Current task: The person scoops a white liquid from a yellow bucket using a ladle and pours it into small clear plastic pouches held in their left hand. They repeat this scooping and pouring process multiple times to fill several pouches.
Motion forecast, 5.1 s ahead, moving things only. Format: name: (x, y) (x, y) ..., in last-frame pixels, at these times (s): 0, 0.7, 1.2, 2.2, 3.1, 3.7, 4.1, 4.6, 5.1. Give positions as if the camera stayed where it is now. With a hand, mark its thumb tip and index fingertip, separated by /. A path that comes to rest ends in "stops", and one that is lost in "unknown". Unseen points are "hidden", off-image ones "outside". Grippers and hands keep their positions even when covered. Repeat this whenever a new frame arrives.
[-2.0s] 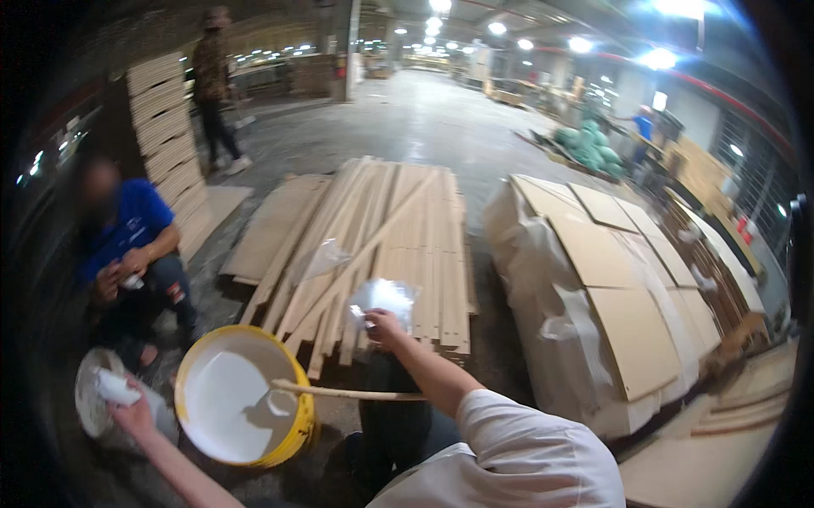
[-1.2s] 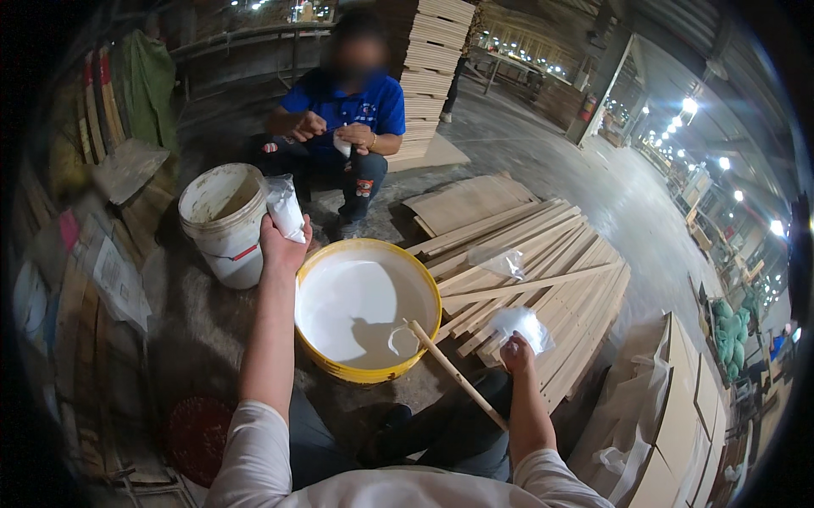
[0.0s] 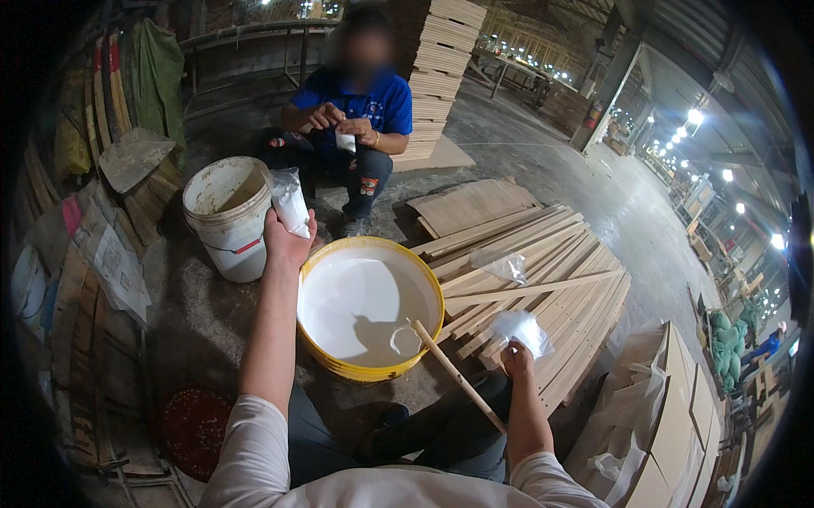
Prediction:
small clear plastic pouch: (290, 203) (297, 200) (294, 204) (341, 157) stops
small clear plastic pouch: hidden hidden hidden (520, 332) (439, 282) (449, 253) (442, 302) (441, 252) (441, 257)
left hand: (275, 204)/(292, 196) (282, 202)/(299, 192) (281, 206)/(298, 196) (293, 197)/(301, 198) (449, 278)/(434, 282) (447, 266)/(441, 267) (457, 278)/(444, 282) (418, 253)/(411, 258) (423, 260)/(428, 262)
right hand: (511, 338)/(510, 335) (518, 339)/(521, 338) (515, 340)/(517, 339) (523, 326)/(523, 327) (489, 288)/(502, 269) (451, 297)/(461, 293) (442, 297)/(450, 297) (456, 273)/(464, 265) (458, 263)/(451, 270)

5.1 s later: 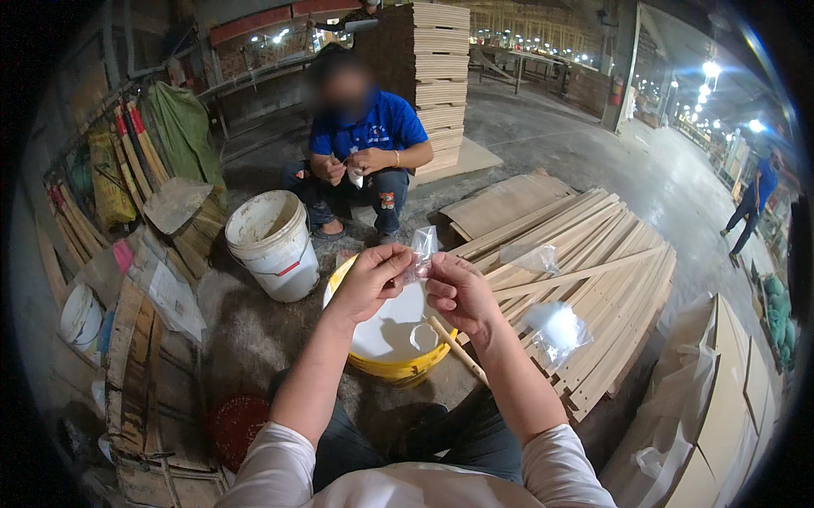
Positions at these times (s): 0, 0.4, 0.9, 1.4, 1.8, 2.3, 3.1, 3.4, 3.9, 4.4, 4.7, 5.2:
wooden-handled ladle: (460, 352) (460, 352) (460, 352) (460, 352) (460, 352) (460, 352) (460, 352) (460, 352) (434, 326) (389, 328) (365, 335) (379, 335)
small clear plastic pouch: (422, 251) (406, 263) (393, 287) (393, 354) (359, 383) (360, 330) (359, 332) (361, 348) (312, 286) (284, 299) stops
left hand: (406, 257)/(412, 257) (399, 278)/(391, 260) (389, 296)/(391, 280) (385, 344)/(378, 342) (357, 331)/(364, 349) (320, 317)/(351, 307) (339, 309)/(347, 312) (323, 315)/(354, 324) (279, 286)/(315, 278) (264, 301)/(283, 294) (262, 303)/(281, 295) (261, 303)/(276, 293)
right hand: (438, 255)/(432, 262) (401, 288)/(409, 276) (412, 316)/(398, 298) (409, 346)/(410, 337) (416, 380)/(363, 373) (376, 385)/(356, 341) (381, 360)/(377, 337) (490, 378)/(491, 358) (474, 370)/(472, 345) (434, 364)/(421, 339) (412, 367)/(401, 348) (425, 361)/(417, 355)

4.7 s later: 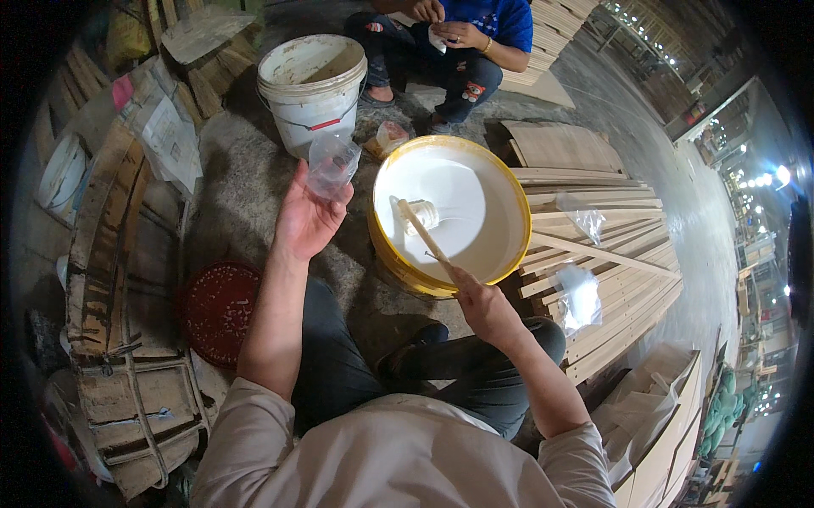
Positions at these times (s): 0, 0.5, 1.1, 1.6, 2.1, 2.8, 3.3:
wooden-handled ladle: (430, 243) (453, 252) (450, 237) (465, 237) (438, 270) (442, 261) (418, 251)
small clear plastic pouch: (332, 165) (326, 161) (327, 162) (319, 164) (314, 160) (308, 159) (306, 159)
left hand: (300, 163)/(332, 158) (298, 163)/(325, 154) (299, 165)/(325, 155) (297, 166)/(323, 156) (293, 165)/(317, 153) (290, 164)/(312, 152) (289, 164)/(309, 152)
right hand: (463, 294)/(456, 267) (480, 292)/(470, 280) (475, 279)/(465, 265) (467, 296)/(460, 275) (430, 323)/(431, 299) (454, 308)/(447, 285) (447, 299)/(441, 276)

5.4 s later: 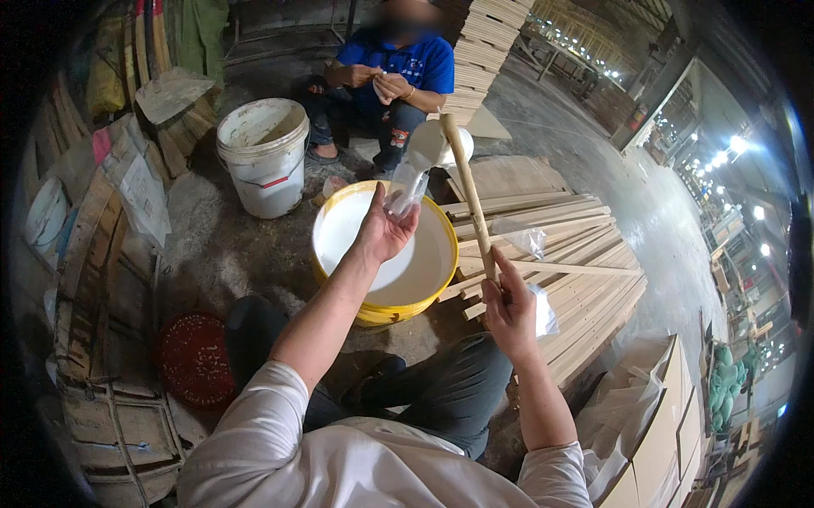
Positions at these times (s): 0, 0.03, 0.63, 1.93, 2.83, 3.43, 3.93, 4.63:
wooden-handled ladle: (471, 193) (471, 193) (470, 192) (464, 196) (479, 199) (481, 201) (478, 204) (440, 294)
small clear plastic pouch: (406, 188) (406, 188) (406, 192) (408, 195) (411, 195) (412, 199) (411, 199) (345, 142)
left hand: (377, 184)/(402, 193) (377, 184)/(402, 193) (381, 185)/(410, 196) (383, 188)/(410, 193) (386, 189)/(411, 193) (387, 190)/(412, 194) (385, 190)/(410, 193) (343, 142)/(363, 141)
right hand: (490, 284)/(497, 249) (490, 284)/(498, 249) (494, 283)/(499, 250) (498, 289)/(499, 254) (499, 291)/(505, 256) (497, 289)/(504, 258) (493, 285)/(498, 256) (447, 349)/(444, 342)

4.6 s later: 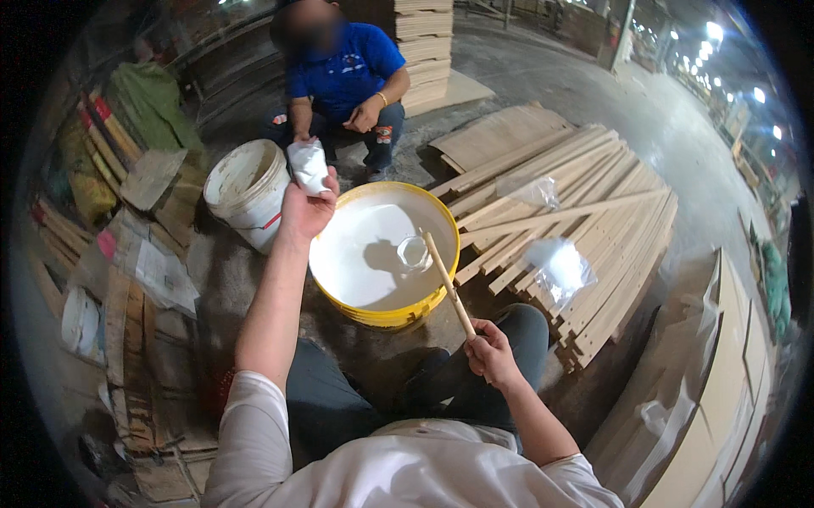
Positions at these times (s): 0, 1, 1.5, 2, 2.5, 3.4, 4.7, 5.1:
wooden-handled ladle: (448, 282) (460, 324) stops
small clear plastic pouch: (308, 166) (319, 142) (329, 141) (330, 105) stops
small clear plastic pouch: hidden hidden (564, 260) (555, 259) (529, 251) (374, 247) (384, 250) (368, 218)
left hand: (305, 167)/(322, 159) (318, 143)/(329, 137) (325, 137)/(340, 132) (325, 133)/(346, 133) (468, 213)/(473, 209) (377, 242)/(354, 236) (370, 229)/(368, 240) (350, 233)/(355, 221)
right hand: (471, 336)/(468, 328) (500, 356)/(508, 338) (551, 282)/(554, 277) (558, 270)/(566, 272) (532, 241)/(537, 238) (375, 255)/(394, 252) (403, 234)/(408, 248) (394, 230)/(402, 201)

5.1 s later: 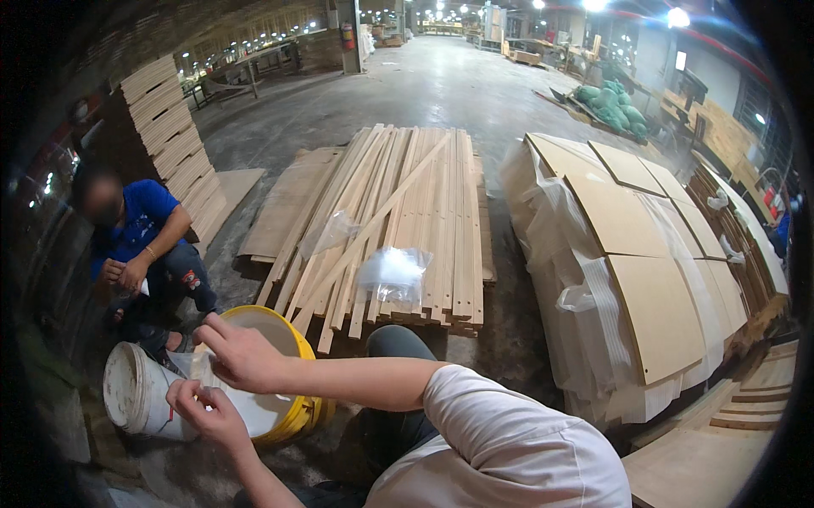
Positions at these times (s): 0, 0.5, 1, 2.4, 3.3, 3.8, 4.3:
wooden-handled ladle: (340, 389) (340, 389) (340, 389) (343, 380) (271, 395) (264, 410) (263, 398)
small clear plastic pouch: (201, 372) (223, 391) (241, 444) (236, 446) (174, 439) stops
left hand: (201, 390)/(194, 381) (222, 404)/(226, 406) (215, 411)/(229, 415) (185, 424)/(207, 426) (159, 447)/(164, 437) stops
right hand: (221, 367)/(207, 346) (244, 402)/(244, 392) (264, 454)/(247, 459) (393, 408)/(376, 381) (326, 400)/(303, 394) (307, 412)/(293, 405) (309, 402)/(298, 400)

